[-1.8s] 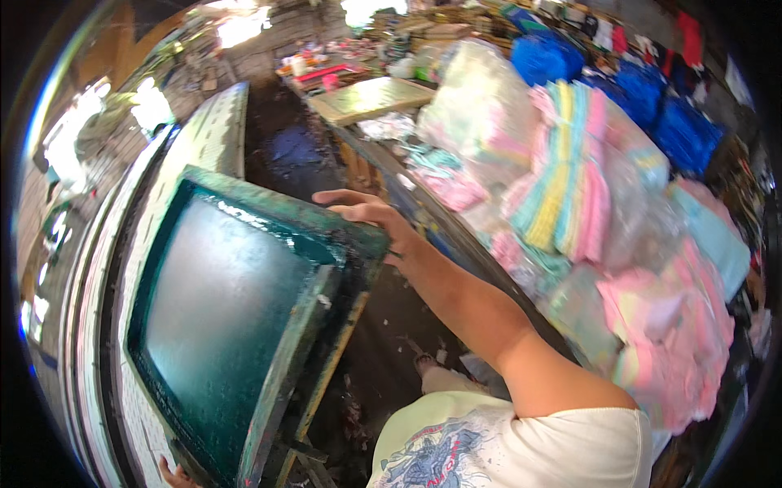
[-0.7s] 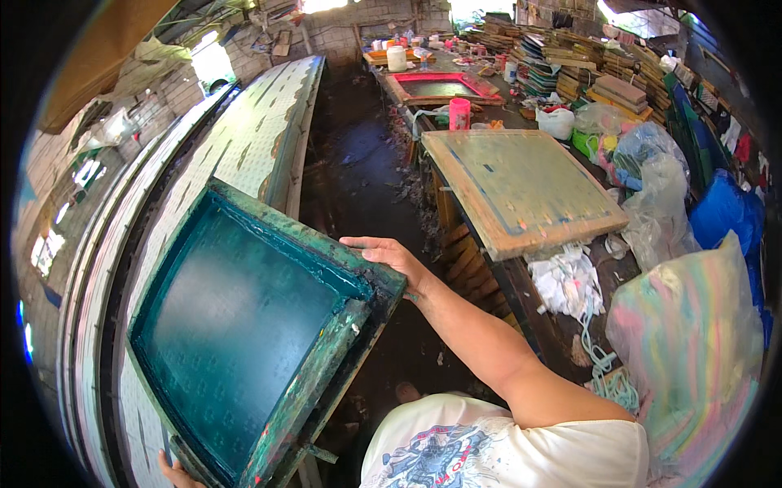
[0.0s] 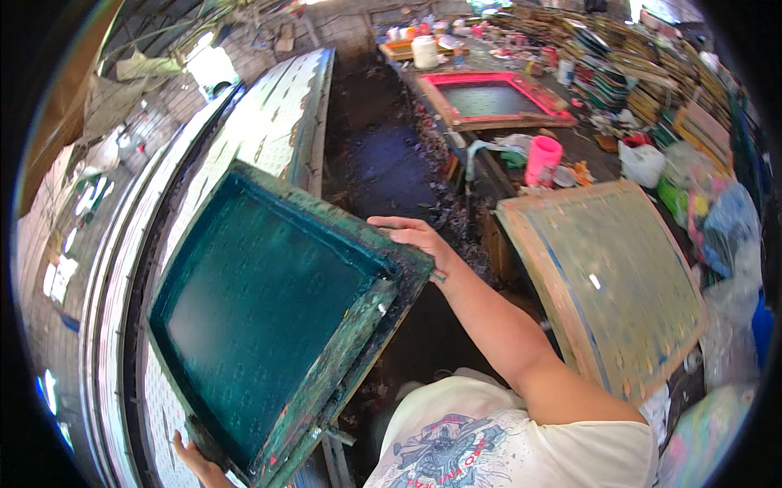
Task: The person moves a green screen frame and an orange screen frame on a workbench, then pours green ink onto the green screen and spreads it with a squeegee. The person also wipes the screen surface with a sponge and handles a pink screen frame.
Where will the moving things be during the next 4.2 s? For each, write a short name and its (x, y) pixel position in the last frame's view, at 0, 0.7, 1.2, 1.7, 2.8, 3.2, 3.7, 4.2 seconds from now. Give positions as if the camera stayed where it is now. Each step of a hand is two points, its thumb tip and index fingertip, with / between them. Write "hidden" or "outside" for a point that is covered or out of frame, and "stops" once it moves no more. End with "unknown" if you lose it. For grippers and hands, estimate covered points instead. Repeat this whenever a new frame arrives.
green screen frame: (271, 317) (268, 146) (303, 97) (298, 77) (294, 56) (287, 58) (290, 67) (295, 69)
green-stained wooden squeegee: (324, 372) (296, 181) (324, 119) (315, 92) (309, 63) (302, 64) (304, 73) (308, 76)
left hand: (171, 429)/(200, 424) (161, 252)/(187, 256) (201, 167)/(222, 174) (217, 125)/(233, 134) (242, 78)/(254, 85) (242, 81)/(252, 86) (248, 90)/(253, 94) (256, 88)/(251, 93)
right hand: (394, 235)/(372, 220) (356, 99)/(344, 97) (370, 65)/(360, 64) (350, 54)/(342, 54) (330, 43)/(326, 45) (325, 45)/(322, 49) (325, 52)/(323, 55) (328, 54)/(328, 57)

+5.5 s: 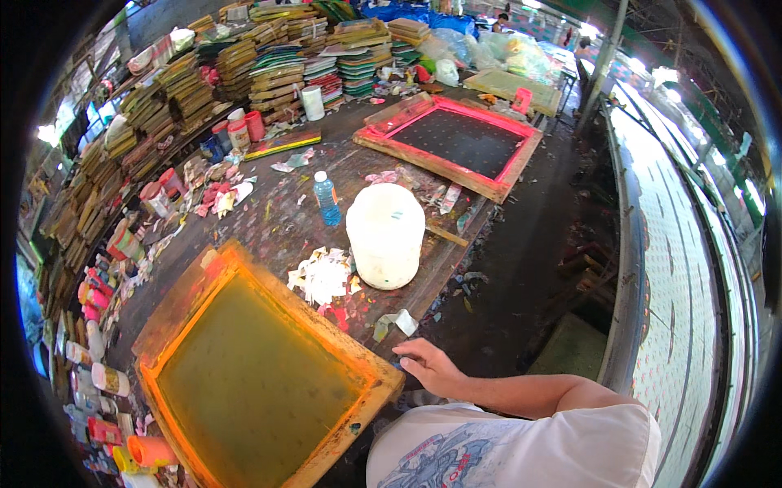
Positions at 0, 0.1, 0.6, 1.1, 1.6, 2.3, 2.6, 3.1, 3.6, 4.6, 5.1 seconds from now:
orange screen frame: (257, 378) (254, 381) (257, 384) (255, 398) (236, 391) (351, 118) (489, 60) (550, 58) (557, 57) (535, 65) (528, 73)
left hand: (177, 460)/(162, 460) (176, 454)/(162, 454) (168, 447)/(166, 444) outside/(194, 472) (172, 478)/(177, 457) (84, 352)/(78, 319) (204, 72)/(207, 58) (413, 25)/(430, 26) (475, 34)/(473, 35) (489, 59)/(489, 61) (497, 88)/(496, 88)
right hand: (400, 363)/(393, 352) (395, 365)/(386, 360) (389, 356)/(378, 346) (408, 317)/(377, 316) (380, 298)/(341, 277) (619, 82)/(580, 66) (652, 85)/(626, 74) (640, 79)/(626, 74) (625, 75)/(614, 72) (565, 63)/(555, 63) (551, 72)/(541, 71)

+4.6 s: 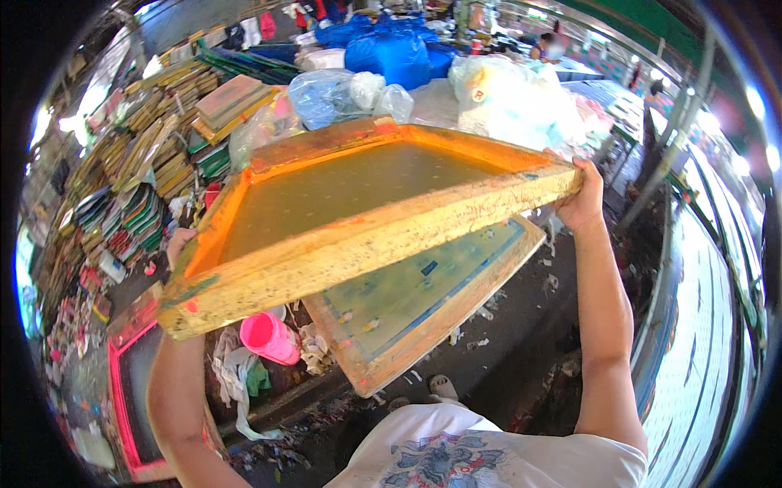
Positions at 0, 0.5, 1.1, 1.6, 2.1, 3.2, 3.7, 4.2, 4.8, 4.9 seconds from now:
orange screen frame: (367, 207) (382, 222) (388, 240) (391, 245) (358, 224) stops
left hand: (187, 238)/(207, 229) (252, 287)/(263, 279) (284, 301)/(283, 286) (339, 317)/(308, 293) outside/(194, 473) unknown
right hand: (575, 157)/(543, 150) (545, 168)/(519, 162) (542, 204)/(519, 195) (551, 172)/(540, 163) (249, 184)/(227, 166) unknown

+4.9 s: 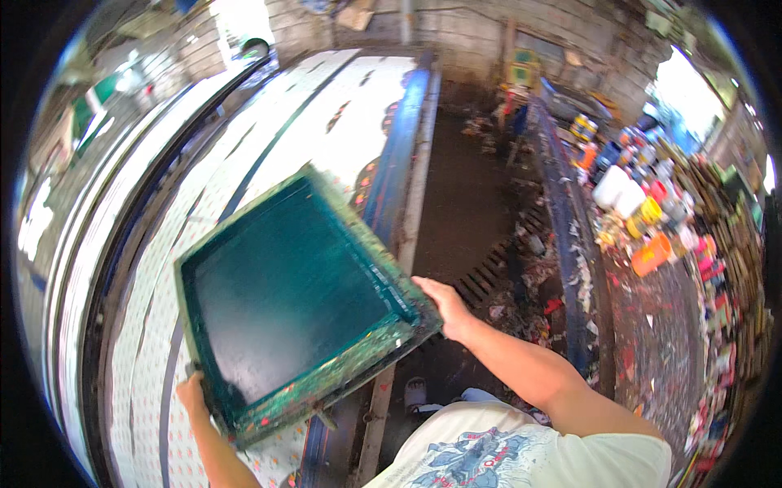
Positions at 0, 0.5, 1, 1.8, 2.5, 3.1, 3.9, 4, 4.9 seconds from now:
green screen frame: (297, 303) (368, 233) (637, 236) (658, 343) (651, 387) (651, 387) hidden hidden hidden
green-stained wooden squeegee: (328, 381) (387, 343) (591, 336) (635, 349) (617, 403) (617, 403) hidden hidden hidden
left hand: (198, 375)/(201, 384) (232, 290)/(233, 294) (480, 97)/(468, 96) (669, 238)/(668, 235) (644, 294)/(643, 284) outside unknown
right hand: (422, 279)/(405, 281) (531, 268)/(500, 256) (662, 375)/(662, 356) (635, 451)/(630, 449) outside outside unknown

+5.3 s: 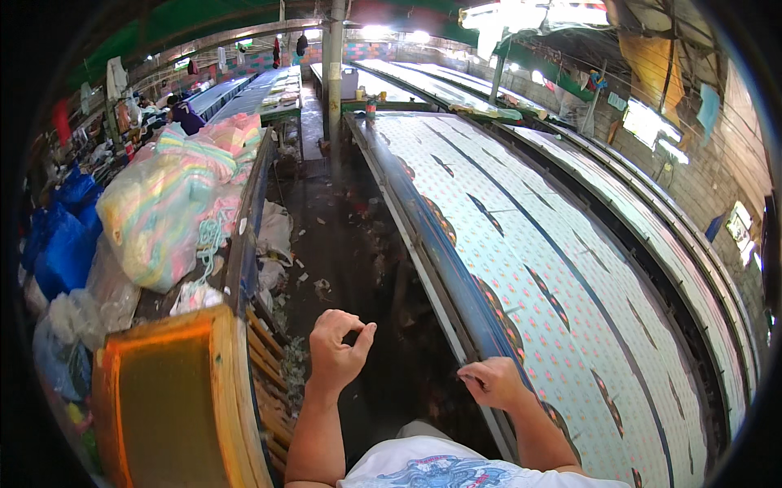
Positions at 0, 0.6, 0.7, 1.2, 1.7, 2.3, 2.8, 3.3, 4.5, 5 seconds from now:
green ink jar with red label: (370, 111) (370, 111) (370, 111) (370, 111) (370, 111) (370, 111) (376, 117) (383, 101) (414, 180) (436, 267)
wooden stirring stick: hidden hidden hidden hidden (378, 98) (378, 98) (382, 105) (390, 88) (409, 163) (430, 251)
left hand: (371, 325)/(361, 330) (297, 238)/(294, 234) (291, 235)/(289, 233) (319, 165)/(318, 154) (335, 133)/(339, 122) (362, 116)/(355, 109) (378, 122)/(375, 117) (383, 107)/(383, 101) (392, 185)/(410, 184) (406, 265)/(441, 273)
right hand: (467, 378)/(465, 375) (381, 214)/(375, 208) (366, 204)/(359, 197) (363, 148)/(358, 143) (372, 137)/(370, 132) (372, 125)/(372, 119) (363, 123)/(365, 120) (354, 133)/(357, 130) (277, 176)/(282, 172) (227, 257)/(233, 256)

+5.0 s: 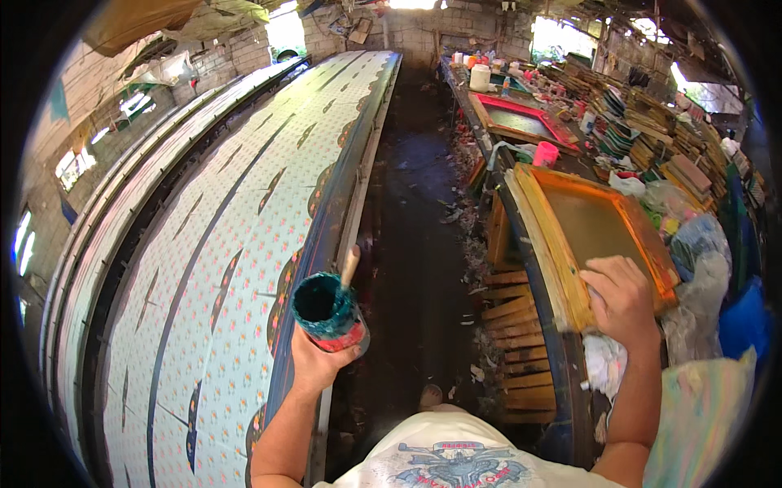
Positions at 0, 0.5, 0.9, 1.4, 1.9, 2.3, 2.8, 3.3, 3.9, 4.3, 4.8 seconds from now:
green ink jar with red label: (330, 314) (315, 178) (374, 112) (390, 82) (401, 68) (412, 62) (419, 59) (433, 58) (459, 63) (465, 68) (465, 67)
wooden stirring stick: (348, 271) (321, 146) (386, 90) (400, 67) (410, 56) (417, 45) (421, 40) (432, 47) (459, 54) (467, 57) (467, 57)
left hand: (360, 349)/(329, 306) (340, 197)/(317, 182) (389, 129)/(375, 118) (401, 94)/(389, 87) (408, 77)/(400, 71) (417, 70)/(410, 65) (421, 67)/(418, 61) (432, 64)/(435, 62) (457, 70)/(460, 66) (459, 74)/(466, 72) (461, 74)/(466, 72)
right hand: (598, 294)/(590, 278) (481, 131)/(472, 125) (486, 89)/(479, 84) (471, 59)/(464, 54) (427, 54)/(426, 47) (423, 50)/(421, 49) (423, 48)/(423, 48) (454, 54)/(456, 53) (467, 78)/(470, 76) (475, 77)/(478, 75) (481, 79)/(485, 79)

